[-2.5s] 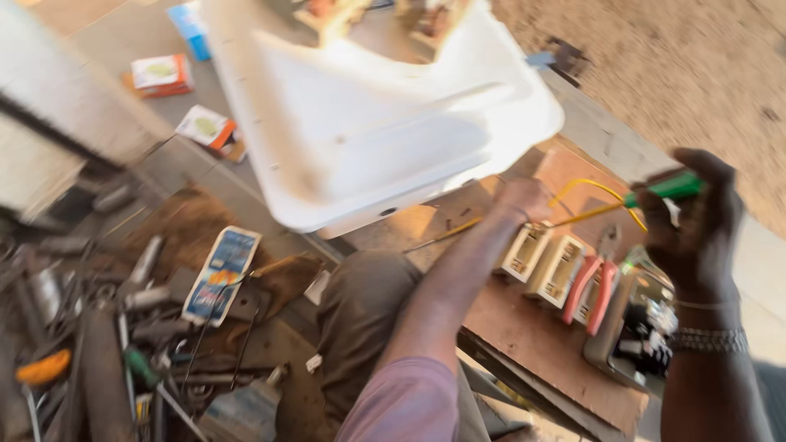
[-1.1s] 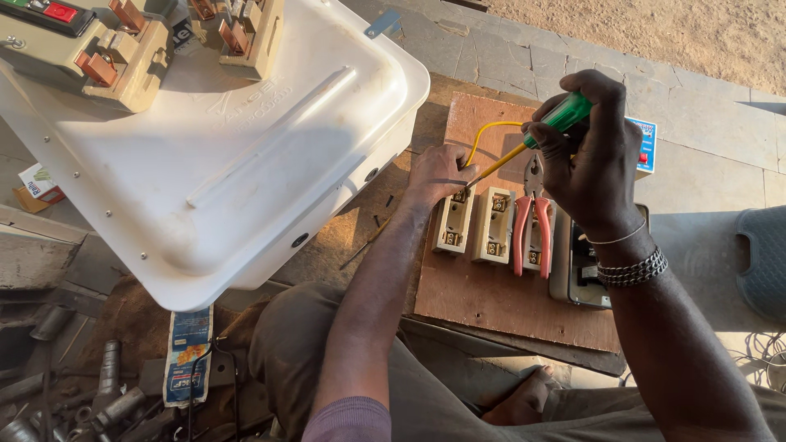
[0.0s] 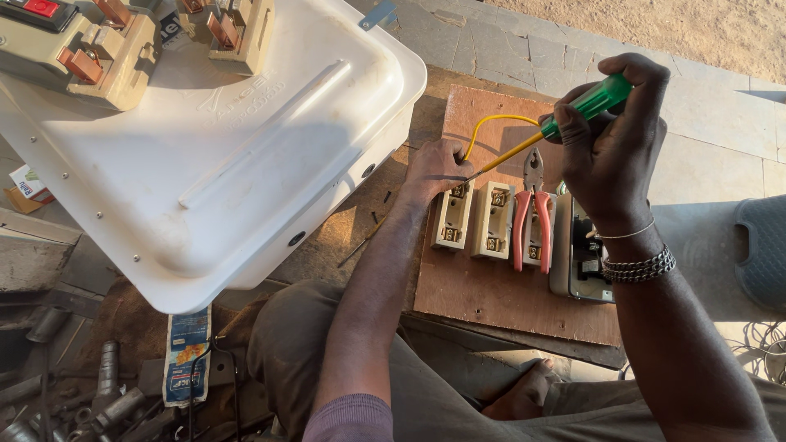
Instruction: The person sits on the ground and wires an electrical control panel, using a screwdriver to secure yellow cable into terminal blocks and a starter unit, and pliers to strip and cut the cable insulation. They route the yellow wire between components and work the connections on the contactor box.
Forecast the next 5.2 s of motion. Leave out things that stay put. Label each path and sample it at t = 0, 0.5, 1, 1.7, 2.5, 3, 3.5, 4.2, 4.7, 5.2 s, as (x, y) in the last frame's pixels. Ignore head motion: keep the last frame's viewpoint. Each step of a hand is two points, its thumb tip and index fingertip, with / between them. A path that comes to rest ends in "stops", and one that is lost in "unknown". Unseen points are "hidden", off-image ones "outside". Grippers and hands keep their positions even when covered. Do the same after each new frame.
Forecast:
green-handled screwdriver with yellow shaft: (548, 130) (550, 129) (548, 131) (513, 152) (521, 151) (500, 143) (532, 128) (518, 138) (514, 130) (537, 117)
yellow wire: (510, 117) (513, 117) (513, 117) (503, 116) (511, 117) (497, 116) (506, 115) (491, 117) (490, 118) (597, 159)
right hand: (562, 103)/(606, 80) (566, 102)/(612, 80) (564, 101)/(610, 82) (504, 144)/(547, 110) (501, 153)/(566, 114) (497, 151)/(561, 105) (524, 121)/(584, 84) (516, 130)/(572, 95) (501, 129)/(558, 86) (516, 121)/(564, 78)

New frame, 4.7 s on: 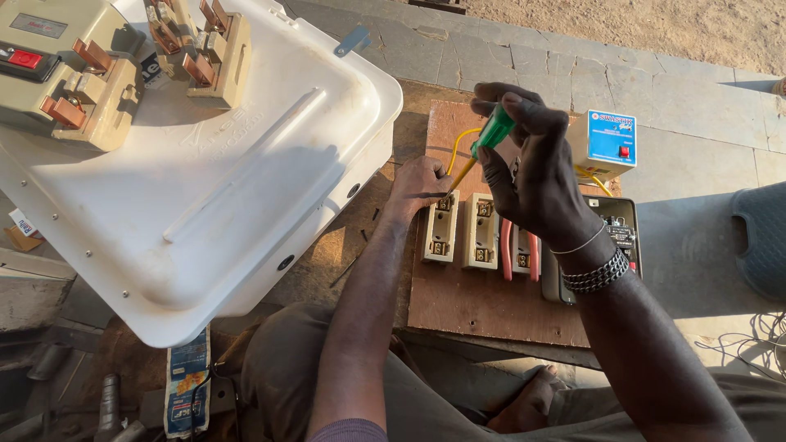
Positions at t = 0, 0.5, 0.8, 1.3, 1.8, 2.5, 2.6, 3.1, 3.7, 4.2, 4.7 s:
green-handled screwdriver with yellow shaft: (479, 149) (498, 135) (496, 157) (488, 122) (469, 132) (496, 135) (465, 152) (460, 154) (487, 167) (474, 180) (467, 167)
yellow wire: (469, 131) (586, 163) (602, 169) (494, 116) (586, 170) (592, 178) (582, 170) (453, 134) (477, 128) (469, 131) (462, 129)
left hand: (448, 181)/(437, 187) (449, 178)/(440, 184) (458, 173)/(445, 177) (449, 176)/(438, 181) (447, 178)/(437, 185) (449, 177)/(441, 184) (449, 178)/(441, 185) (447, 180)/(441, 184) (460, 187)/(442, 185) stops
right hand: (468, 148)/(515, 104) (480, 139)/(519, 97) (482, 148)/(484, 138) (506, 114)/(494, 143) (480, 115)/(498, 135) (485, 140)/(495, 165) (476, 113)/(497, 142) (491, 110)/(507, 138) (546, 92)/(530, 135) (514, 135)/(514, 153) (498, 99)/(501, 135)

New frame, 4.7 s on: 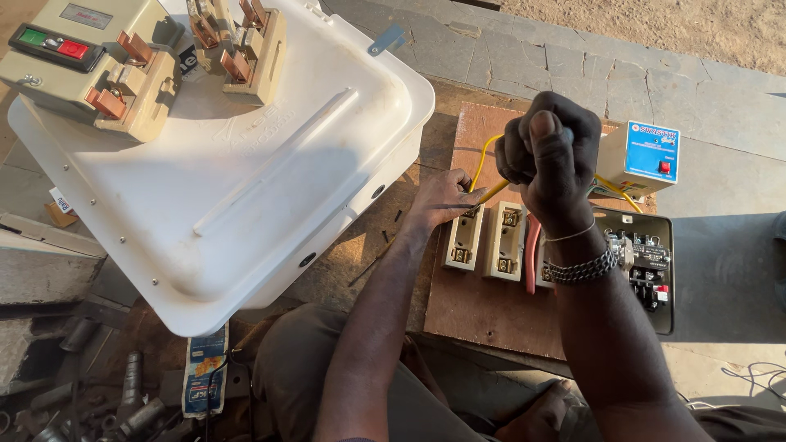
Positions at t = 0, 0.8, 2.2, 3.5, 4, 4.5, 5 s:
green-handled screwdriver with yellow shaft: (504, 184) (501, 175) (515, 174) (692, 307) (773, 263) (605, 192) (622, 200)
yellow wire: (495, 138) (602, 180) (503, 135) (556, 150) stops
large white plastic box: (227, 152) (227, 152) (227, 152) (281, 154) (272, 155) (279, 143) (279, 143)
ceramic fuse carrier with copper blades: (255, 54) (255, 54) (255, 54) (255, 54) (255, 54) (255, 54) (346, 117)
left hand: (489, 197)/(466, 191) (488, 202)/(471, 184) (489, 197)/(465, 193) (447, 166)/(457, 142) (464, 177)/(456, 109) (324, 96)/(250, 7) (329, 159)/(322, 96)
right hand: (544, 118)/(542, 153) (486, 169)/(492, 187) (565, 103)/(559, 154) outside/(765, 309) outside (503, 211)/(525, 207) (518, 218)/(540, 217)

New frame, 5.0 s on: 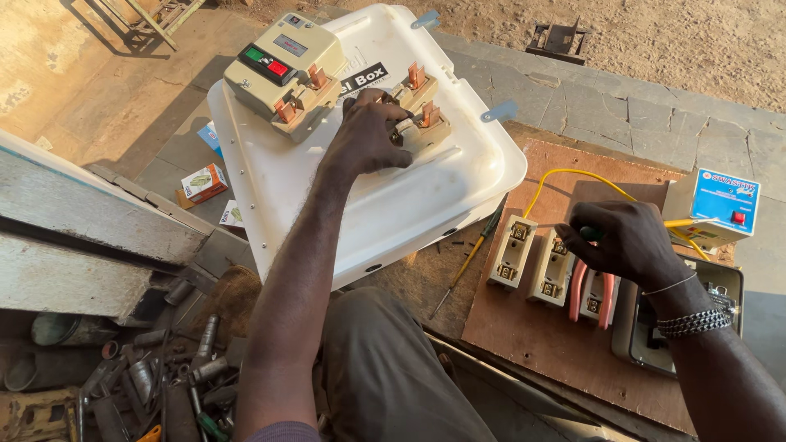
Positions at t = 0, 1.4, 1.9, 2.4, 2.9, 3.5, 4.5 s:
green-handled screwdriver with yellow shaft: (663, 225) (655, 236) (545, 244) (590, 128) (496, 108) (575, 167) (568, 161)
beige starter cover with green and red buttons: (282, 61) (282, 61) (282, 61) (282, 61) (302, 57) (359, 84) (354, 84)
ceramic fuse carrier with copper blades: (307, 104) (361, 138) (362, 134) (359, 131) (353, 134) (353, 134) (355, 178)
ceramic fuse carrier with copper blades: (420, 133) (436, 173) (446, 230) (456, 137) (441, 132) (435, 132) (429, 132)
left hand: (401, 162)/(404, 114) (374, 171)/(339, 126) (380, 158)/(351, 116) (375, 158)/(329, 114) (323, 104)/(276, 77) (351, 136)/(338, 69) (342, 212)/(335, 147)
right hand: (560, 232)/(582, 234) (555, 243)/(571, 234) (457, 242)/(462, 199) (470, 163)/(466, 106) (450, 116)/(458, 83) (452, 146)/(446, 112) (449, 143)/(442, 111)

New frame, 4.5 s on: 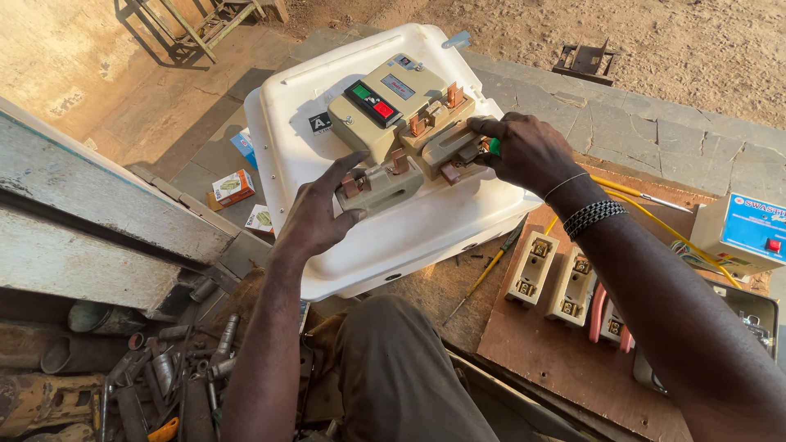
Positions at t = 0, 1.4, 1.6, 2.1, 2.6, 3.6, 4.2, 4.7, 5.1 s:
green-handled screwdriver with yellow shaft: (592, 179) (728, 386) (598, 400) (590, 360) (555, 344) stops
yellow wire: (657, 221) (657, 221) (657, 221) (672, 250) (663, 244) (675, 264) (692, 285) (668, 295) (657, 331)
red-handled pliers: (608, 307) (608, 307) (608, 307) (608, 307) (622, 278) (600, 299) stops
left hand: (367, 218)/(365, 156) outside outside (595, 245)/(605, 222) (565, 225)/(563, 192) (564, 220)/(560, 218) (565, 228)/(563, 218) (578, 223)/(593, 194) (573, 220)/(588, 193)
right hand: (474, 157)/(468, 126) (766, 384)/(771, 373) (561, 393)/(575, 374) (562, 348)/(557, 327) (599, 310)/(628, 269) (666, 237)/(662, 242) outside outside outside

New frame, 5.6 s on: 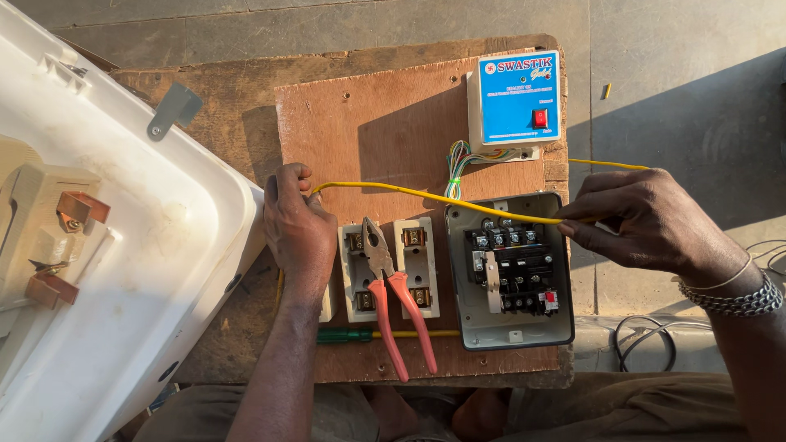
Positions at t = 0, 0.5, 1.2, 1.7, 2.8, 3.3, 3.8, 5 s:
yellow wire: (510, 215) (492, 202) (498, 205) (509, 198) (508, 201) (527, 221) (602, 285) (616, 269)
red-handled pliers: (387, 282) (387, 282) (387, 282) (387, 282) (387, 282) (387, 282) (387, 282) (562, 314)
left hand: (315, 203)/(306, 176) (320, 192)/(311, 164) (319, 192)/(308, 165) (321, 195)/(306, 159) (319, 193)/(305, 169) (317, 199)/(311, 188) (607, 290)/(604, 269) (581, 271)/(557, 254)
right hand: (559, 232)/(559, 218) (575, 250)/(566, 240) (581, 268)/(567, 256) (579, 256)/(564, 246) (581, 254)/(562, 244) (575, 237)/(567, 225) (615, 276)/(599, 254) outside/(537, 437)

